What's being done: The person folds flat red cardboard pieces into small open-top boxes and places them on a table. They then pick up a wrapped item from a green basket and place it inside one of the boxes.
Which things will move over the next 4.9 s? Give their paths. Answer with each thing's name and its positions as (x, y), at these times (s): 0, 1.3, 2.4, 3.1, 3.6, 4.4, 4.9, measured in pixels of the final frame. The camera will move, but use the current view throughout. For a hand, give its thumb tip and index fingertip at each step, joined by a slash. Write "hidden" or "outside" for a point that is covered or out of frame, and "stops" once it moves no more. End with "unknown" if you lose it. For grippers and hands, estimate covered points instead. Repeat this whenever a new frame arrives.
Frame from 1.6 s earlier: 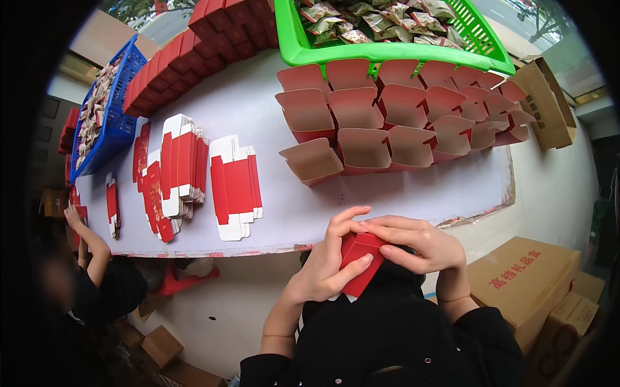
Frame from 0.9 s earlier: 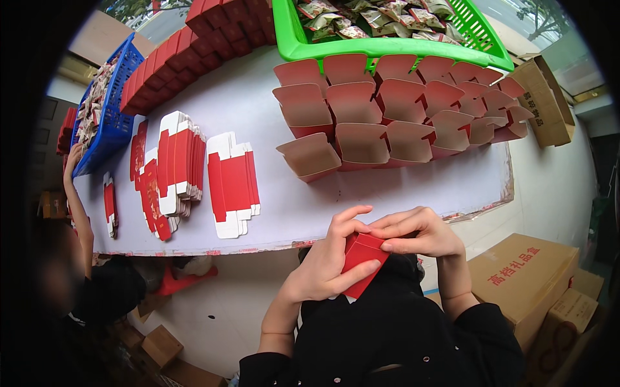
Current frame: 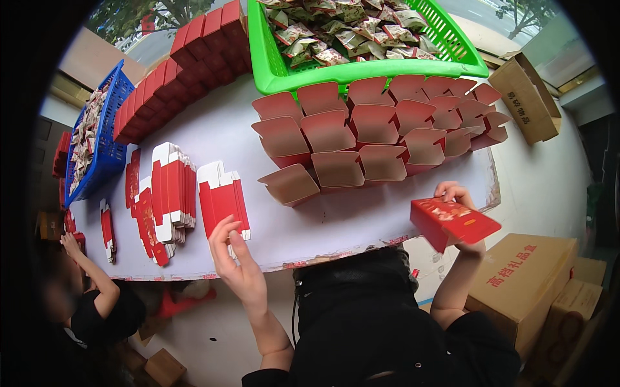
red cardboard box: (449, 223) (480, 148) stops
red cardboard box: (221, 203) (203, 223) (332, 254) (335, 256) (345, 247) (349, 258) (345, 257)
left hand: (235, 231)/(234, 222) (209, 236)/(196, 228) (362, 271)/(332, 243) (361, 274)/(340, 253) (362, 264)/(325, 226) (370, 269)/(346, 246) (364, 263)/(335, 225)
right hand: (435, 225)/(442, 197) (481, 182)/(483, 170) (346, 274)/(348, 250) (352, 268)/(355, 250) (356, 261)/(366, 230) (371, 249)/(362, 217) (359, 255)/(348, 238)

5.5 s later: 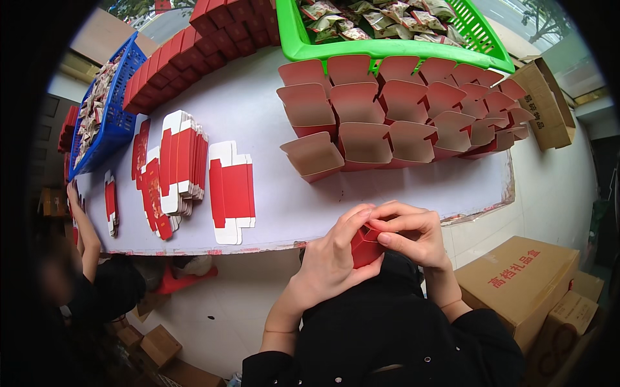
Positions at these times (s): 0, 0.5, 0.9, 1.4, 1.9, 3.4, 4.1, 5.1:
red cardboard box: (366, 245) (373, 245) (521, 185) (527, 149) (520, 147) stops
red cardboard box: (232, 191) (232, 191) (232, 191) (232, 191) (230, 185) (347, 249) (367, 241) (356, 255)
left hand: (381, 254)/(368, 208) (380, 265)/(373, 217) (290, 218)/(277, 201) (239, 201)/(210, 201) (256, 196)/(208, 195) (367, 261)/(344, 251) (378, 264)/(356, 226) (366, 268)/(337, 231)
right hand: (381, 237)/(371, 226) (373, 255)/(365, 221) (471, 212)/(491, 187) (498, 168)/(505, 155) (503, 169)/(513, 158) (351, 288)/(348, 234) (387, 234)/(380, 206) (377, 243)/(362, 226)

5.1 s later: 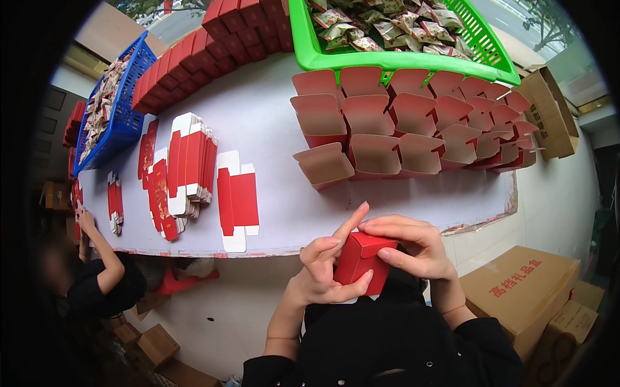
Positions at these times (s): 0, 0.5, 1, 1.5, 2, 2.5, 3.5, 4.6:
red cardboard box: (363, 263) (365, 269) (367, 273) (366, 276) (360, 277) (353, 247) (339, 185) (339, 190)
red cardboard box: (237, 200) (237, 200) (237, 200) (237, 200) (237, 200) (237, 200) (238, 199) (342, 289)
left hand: (371, 275)/(345, 239) (368, 285)/(364, 225) (370, 283)/(381, 238) (365, 281)/(381, 233) (357, 274)/(377, 232) (274, 238)/(305, 209) (263, 210)/(216, 205) (369, 282)/(289, 264)
right hand: (383, 252)/(369, 234) (390, 249)/(375, 236) (395, 250)/(381, 239) (396, 254)/(382, 241) (391, 261)/(377, 241) (382, 247)/(367, 216) (349, 205)/(360, 184) (360, 289)/(352, 276)

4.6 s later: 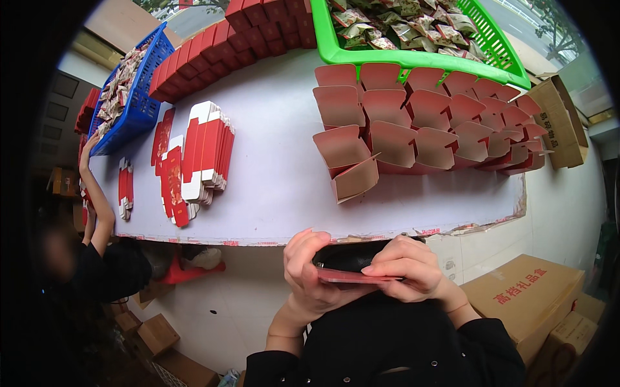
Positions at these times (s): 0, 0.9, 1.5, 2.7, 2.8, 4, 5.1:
red cardboard box: (355, 181) (355, 181) (355, 181) (355, 181) (355, 181) (355, 181) (353, 201)
red cardboard box: (355, 277) (366, 252) (384, 270) (381, 274) (381, 274) (403, 186) (400, 177)
left hand: (379, 275)/(306, 246) (380, 264)/(352, 251) (383, 278)/(374, 248) (381, 287)/(379, 256) (381, 287)/(382, 256) (318, 220)/(296, 199) (352, 213)/(343, 188)
right hand: (371, 280)/(364, 265) (373, 268)/(387, 232) (403, 261)/(391, 245) (396, 257)/(387, 240) (396, 256)/(387, 240) (403, 206)/(408, 187) (401, 199)/(403, 182)

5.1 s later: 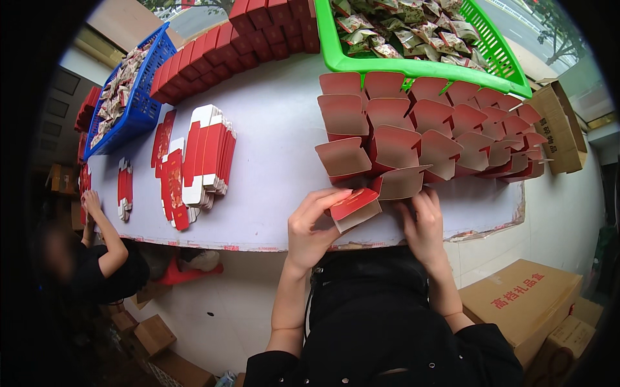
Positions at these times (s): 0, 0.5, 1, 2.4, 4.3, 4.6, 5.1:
red cardboard box: (355, 208) (350, 186) (355, 187) (352, 183) stops
stack of flat red cardboard blanks: (173, 189) (173, 189) (173, 189) (173, 188) (279, 184) stops
red cardboard box: hidden hidden hidden hidden (361, 272) (366, 279) (363, 254)
left hand: (353, 220)/(345, 194) (349, 207)/(327, 182) (356, 207)/(325, 178) (176, 181)/(171, 190) (370, 324)/(363, 264) (383, 309)/(374, 273) (386, 264)/(343, 250)
right hand: (402, 206)/(404, 189) (399, 204)/(402, 188) (399, 207)/(406, 189) (384, 232)/(384, 226) (359, 268)/(375, 231) (372, 287)/(368, 233) (367, 283)/(396, 239)

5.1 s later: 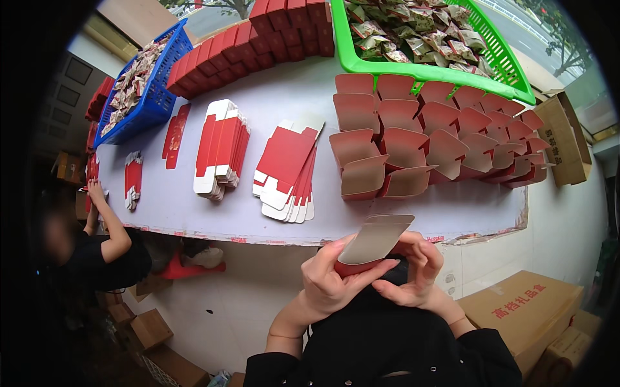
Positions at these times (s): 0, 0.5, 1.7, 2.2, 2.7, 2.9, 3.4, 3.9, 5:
red cardboard box: (370, 248) (397, 253) (387, 265) (388, 270) (387, 266) (398, 269) (427, 220) (442, 190) (444, 184)
red cardboard box: (285, 158) (285, 158) (285, 158) (285, 158) (285, 158) (285, 158) (285, 158) (280, 162) (381, 258)
left hand: (392, 260)/(352, 241) (399, 282)/(382, 241) (392, 276)/(374, 251) (391, 284)/(383, 249) (390, 280)/(389, 253) (388, 291)/(382, 237) (293, 185)/(256, 176) (292, 191)/(244, 178) (367, 298)/(364, 270)
right hand: (372, 278)/(403, 233) (406, 262)/(407, 226) (396, 258)/(386, 240) (404, 259)/(395, 248) (401, 277)/(392, 254) (416, 278)/(408, 243) (442, 227)/(444, 199) (433, 210)/(446, 189) (397, 263)/(415, 230)

